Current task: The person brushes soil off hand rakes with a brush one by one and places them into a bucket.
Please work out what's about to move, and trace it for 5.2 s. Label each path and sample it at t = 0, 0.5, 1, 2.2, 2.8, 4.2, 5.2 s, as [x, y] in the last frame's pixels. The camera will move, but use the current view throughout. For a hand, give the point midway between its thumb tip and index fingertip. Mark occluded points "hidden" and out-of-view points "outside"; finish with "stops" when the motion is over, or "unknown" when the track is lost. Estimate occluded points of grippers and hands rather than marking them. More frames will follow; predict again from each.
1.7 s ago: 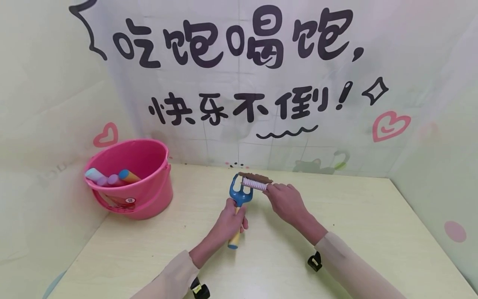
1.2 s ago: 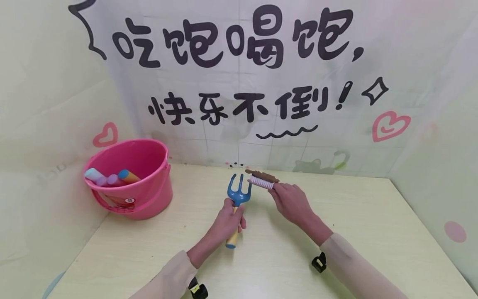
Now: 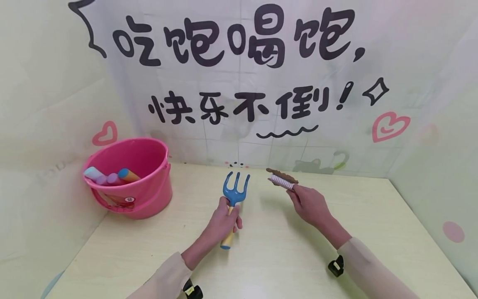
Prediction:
blue hand rake with yellow handle: [232, 208] [227, 207] [215, 205] [182, 191] [165, 180] [140, 165] [125, 163]
brown brush with white bristles: [285, 182] [289, 186] [292, 188] [295, 185] [293, 184] [285, 188] [284, 188]
left hand: [230, 204] [225, 205] [215, 201] [182, 188] [167, 180] [141, 166] [129, 168]
right hand: [284, 195] [288, 198] [291, 200] [293, 198] [290, 197] [284, 202] [282, 203]

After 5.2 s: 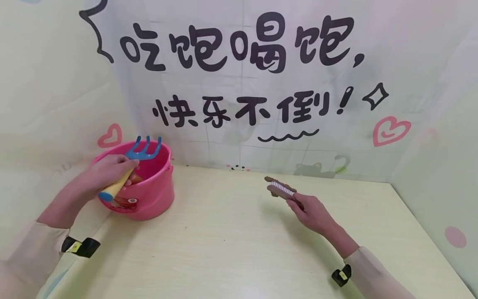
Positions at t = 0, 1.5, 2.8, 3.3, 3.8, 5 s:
blue hand rake with yellow handle: [130, 164] [125, 157] hidden hidden [130, 170] [121, 175]
brown brush with white bristles: [285, 191] [281, 195] [278, 198] [279, 197] [279, 198] [290, 199]
left hand: [133, 169] [123, 161] unknown

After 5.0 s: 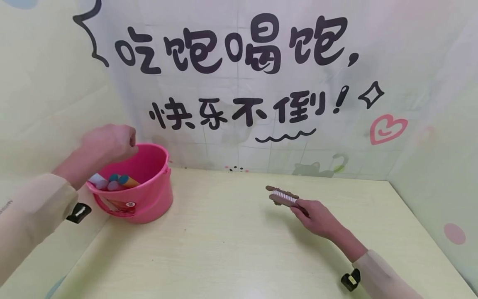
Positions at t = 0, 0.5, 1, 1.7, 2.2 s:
brown brush with white bristles: [288, 199] [300, 197] [314, 200] [336, 204] [350, 209]
left hand: [127, 153] [173, 168] [202, 206] [204, 206] [199, 204]
right hand: [287, 212] [300, 211] [313, 214] [334, 215] [350, 222]

